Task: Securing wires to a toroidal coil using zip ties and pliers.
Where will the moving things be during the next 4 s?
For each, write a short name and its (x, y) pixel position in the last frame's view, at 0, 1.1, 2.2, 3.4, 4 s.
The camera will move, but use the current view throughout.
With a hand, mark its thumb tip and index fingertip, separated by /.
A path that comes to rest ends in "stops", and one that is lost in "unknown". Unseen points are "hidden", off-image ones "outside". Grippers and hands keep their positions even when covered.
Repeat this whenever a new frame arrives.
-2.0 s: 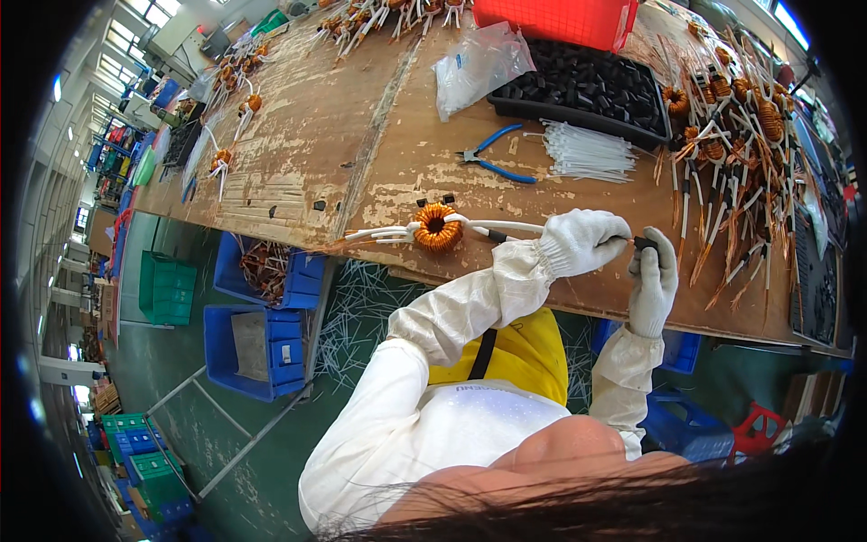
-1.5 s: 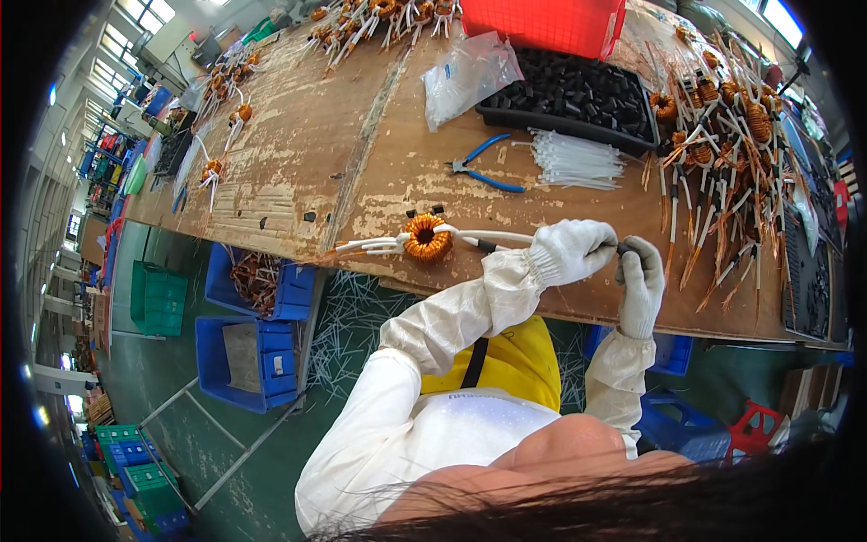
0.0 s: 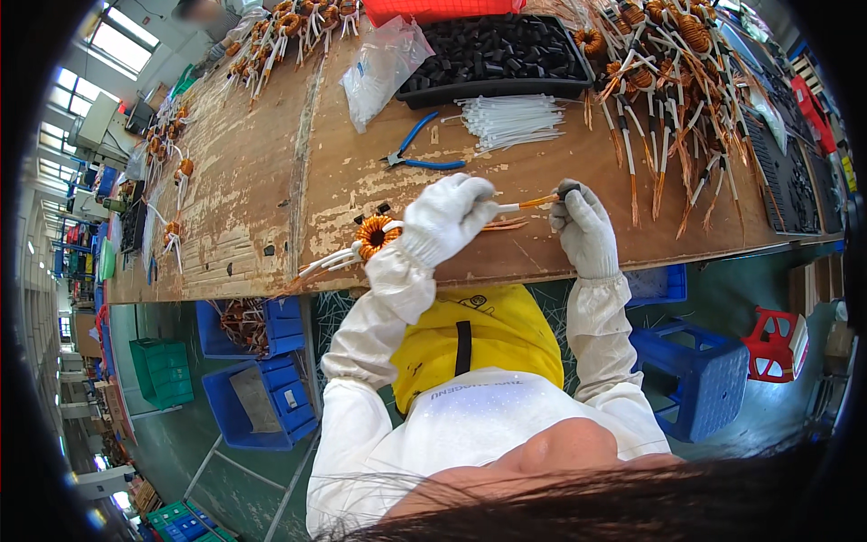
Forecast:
short black sleeve: (562, 196) (555, 195) (528, 184) (452, 209) (459, 214)
left hand: (493, 207)/(487, 193) (446, 217)/(443, 210) (452, 216)/(452, 210) stops
right hand: (572, 192)/(564, 184) (569, 188)/(562, 182) (537, 179)/(532, 175) (457, 197)/(459, 198) (474, 220)/(466, 205)

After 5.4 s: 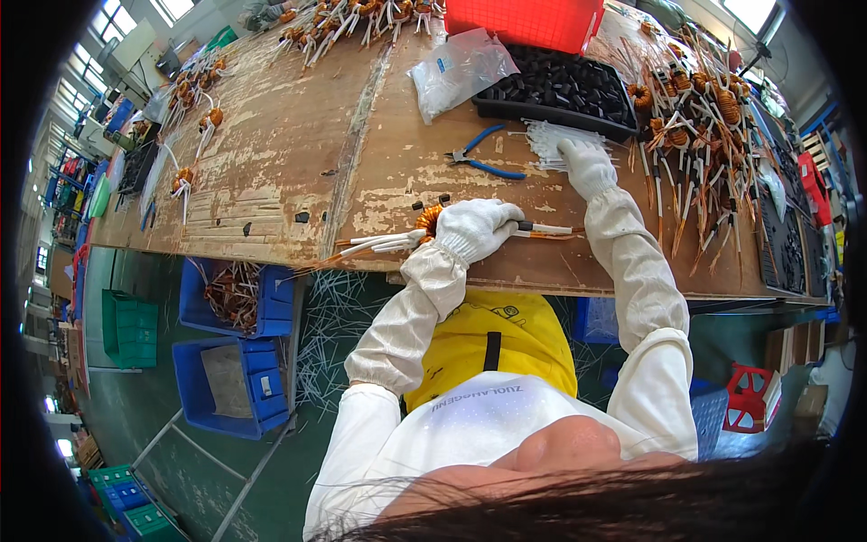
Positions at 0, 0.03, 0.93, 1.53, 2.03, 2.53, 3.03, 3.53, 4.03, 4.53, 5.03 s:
short black sleeve: (524, 226) (525, 226) (527, 224) (526, 224) (525, 224) (525, 224) (514, 199) (509, 207) stops
small bunch of white zip ties: hidden hidden (573, 180) (527, 216) (519, 269) (544, 279) (551, 186) (542, 197) (544, 236) (528, 237) (531, 231)
white zip tie: hidden hidden hidden hidden (497, 265) (516, 230) (531, 201) (519, 209) (518, 229) (488, 227) (488, 226)
left hand: (514, 225)/(517, 215) (514, 226)/(517, 216) (507, 233)/(520, 223) (482, 230)/(514, 224) (487, 255)/(491, 248) (514, 265)/(516, 260) (498, 213)/(492, 208) (498, 215)/(492, 213) (496, 217)/(492, 210) (482, 213)/(486, 208) (483, 205)/(497, 210)
right hand: (568, 156)/(562, 147) (569, 156)/(562, 146) (582, 121)/(564, 145) (522, 220)/(507, 245) (517, 281)/(509, 297) (527, 286)/(517, 285) (536, 196)/(530, 198) (525, 202)/(519, 201) (532, 236)/(534, 235) (515, 236)/(511, 226) (507, 231)/(505, 237)

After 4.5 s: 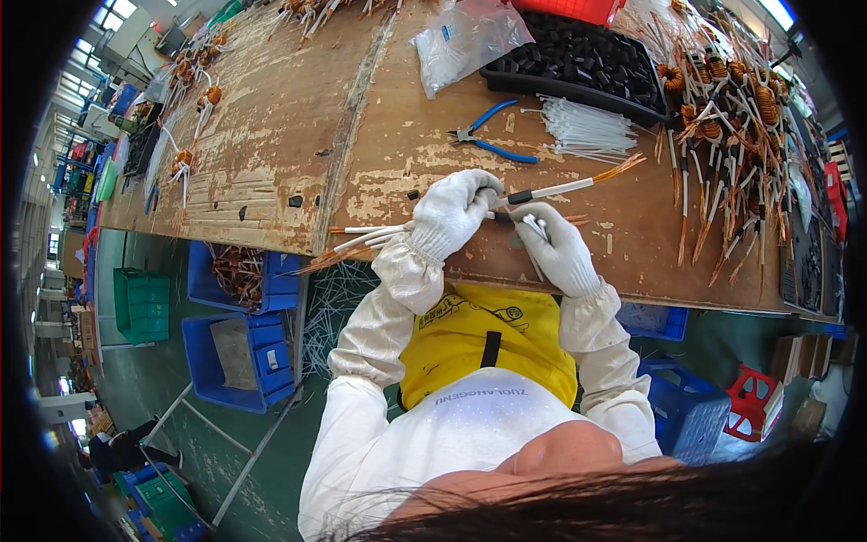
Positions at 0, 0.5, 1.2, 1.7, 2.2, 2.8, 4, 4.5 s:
small bunch of white zip ties: (536, 229) (540, 221) (531, 227) (540, 230) (524, 231) (529, 222) (541, 213) (561, 204)
white zip tie: (493, 214) (492, 214) (503, 213) (510, 212) (505, 218) (504, 230) (507, 243) (512, 247)
left hand: (487, 198)/(493, 192) (487, 193)/(503, 197) (498, 213)/(499, 204) (501, 219)/(499, 212) (496, 242)/(502, 229) (499, 267)/(509, 256) (477, 219)/(485, 220) (476, 212)/(481, 203)
right hand: (522, 227)/(518, 215) (514, 220)/(512, 226) (508, 224)/(505, 217) (520, 226)/(518, 215) (510, 235)/(499, 242) (509, 217)/(494, 217) (522, 213)/(509, 209) (533, 202)/(528, 192)

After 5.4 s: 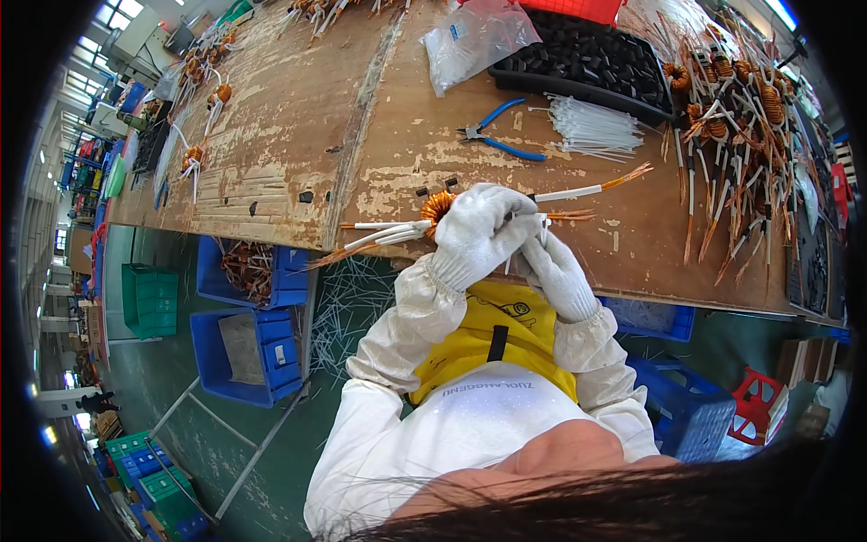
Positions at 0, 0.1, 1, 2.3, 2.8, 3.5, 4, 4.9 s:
small bunch of white zip ties: (545, 230) (543, 234) (563, 229) (574, 216) (569, 216) (563, 216) (561, 202) (548, 231)
white zip tie: (509, 264) (510, 262) (514, 246) (513, 249) (512, 267) (512, 238) (511, 219) (516, 242)
white zip tie: hidden hidden (552, 212) (539, 204) (537, 206) (535, 209) (537, 225) (533, 202)
left hand: (531, 221)/(528, 214) (533, 225)/(531, 217) (518, 181)/(520, 170) (527, 188)/(536, 186) (534, 213)/(532, 205) (528, 248)/(538, 239) (524, 251)/(529, 251) (477, 208)/(473, 191)
right hand: (528, 238)/(515, 248) (525, 240)/(514, 250) (558, 237)/(559, 230) (548, 210)/(542, 205) (540, 219)/(536, 208) (541, 222)/(529, 222) (541, 208)/(528, 214) (541, 223)/(535, 212)

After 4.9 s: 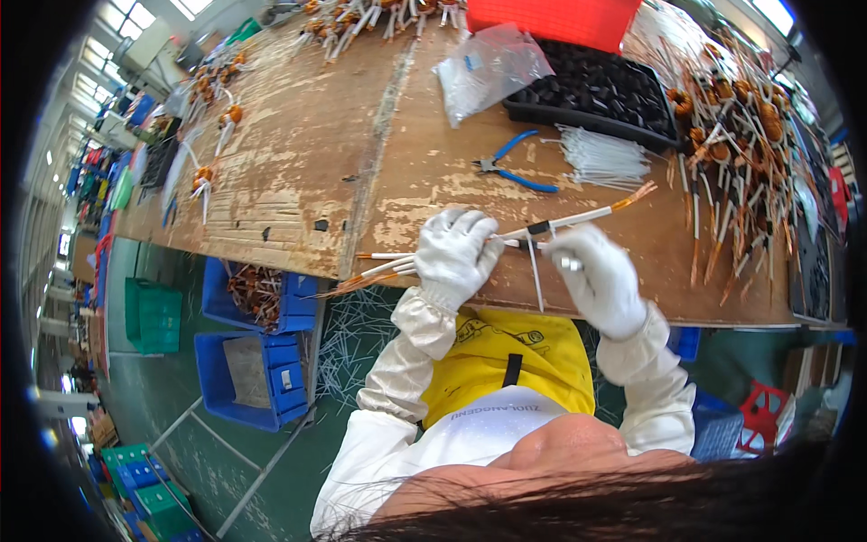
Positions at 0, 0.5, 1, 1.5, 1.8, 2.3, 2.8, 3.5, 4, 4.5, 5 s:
copper toroidal coil with white leads: (458, 249) (467, 251) (477, 248) (467, 251) (464, 254) (470, 255) (479, 245) (476, 244) (480, 247) (476, 257) (475, 256)
short black sleeve: (538, 228) (544, 232) (553, 240) (541, 239) (527, 229) (524, 225) hidden hidden hidden (531, 228) (531, 228)
small bunch of white zip ties: (569, 264) (569, 152) hidden hidden hidden (569, 212) (554, 204) (552, 194) (548, 195) hidden hidden
white zip tie: (535, 274) (541, 274) (549, 280) (526, 201) (506, 204) stops
white zip tie: (553, 234) (566, 268) (568, 281) (550, 193) (525, 196) (522, 191) (522, 189) (521, 186) (523, 188) stops
left hand: (498, 240)/(495, 223) (502, 243)/(496, 228) (489, 278)/(468, 226) (483, 238)/(453, 226) (461, 233)/(452, 224) (510, 235)/(506, 224) (520, 236)/(517, 214) (512, 237)/(510, 219) (513, 238)/(509, 225) (506, 252)/(510, 242) (508, 258)/(499, 249)
right hand: (562, 256)/(557, 246) (577, 156)/(580, 150) (583, 255)/(568, 221) (579, 242)/(570, 226) (575, 217)/(560, 208) (552, 231)/(541, 224) (534, 210)/(531, 210) (533, 204)/(529, 208) (532, 204)/(525, 212) (517, 265)/(528, 265) (507, 269)/(509, 264)

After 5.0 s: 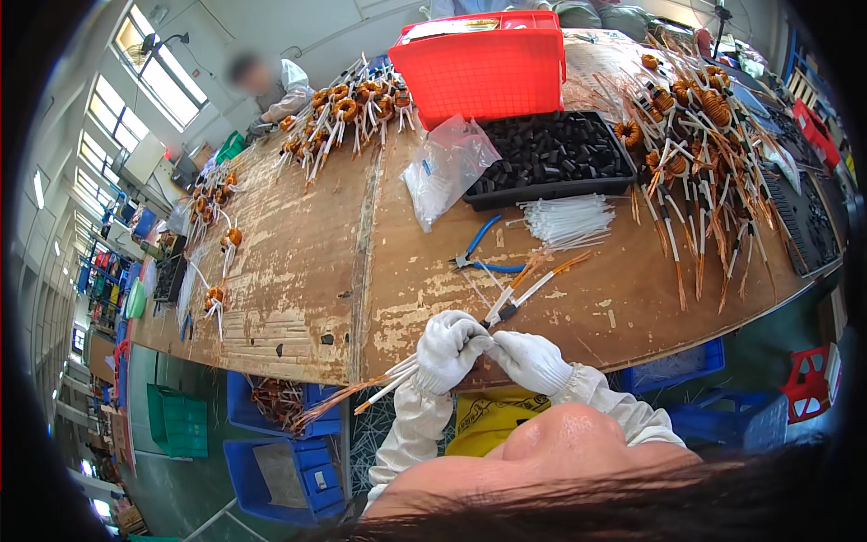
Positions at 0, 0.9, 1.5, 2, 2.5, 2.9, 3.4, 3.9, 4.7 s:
small bunch of white zip ties: hidden hidden (515, 302) (474, 287) (439, 274) (443, 260) (295, 258) (349, 220) (539, 338)
white zip tie: (488, 339) (497, 350) (470, 244) (386, 249) (370, 261) (404, 219) (359, 210) (317, 203) (492, 349)
left hand: (490, 342)/(480, 336) (477, 338)/(471, 340) (492, 331)/(485, 315) (489, 334)/(480, 318) (487, 326)/(477, 315) (485, 332)/(473, 316) (491, 326)/(483, 310) (494, 331)/(487, 316) (492, 332)/(489, 321)
right hand: (492, 352)/(495, 347) (498, 357)/(496, 344) (464, 280)/(470, 254) (418, 281)/(407, 257) (406, 288)/(385, 277) (418, 258)/(404, 244) (293, 270)/(280, 258) (328, 234)/(311, 231) (512, 354)/(504, 354)

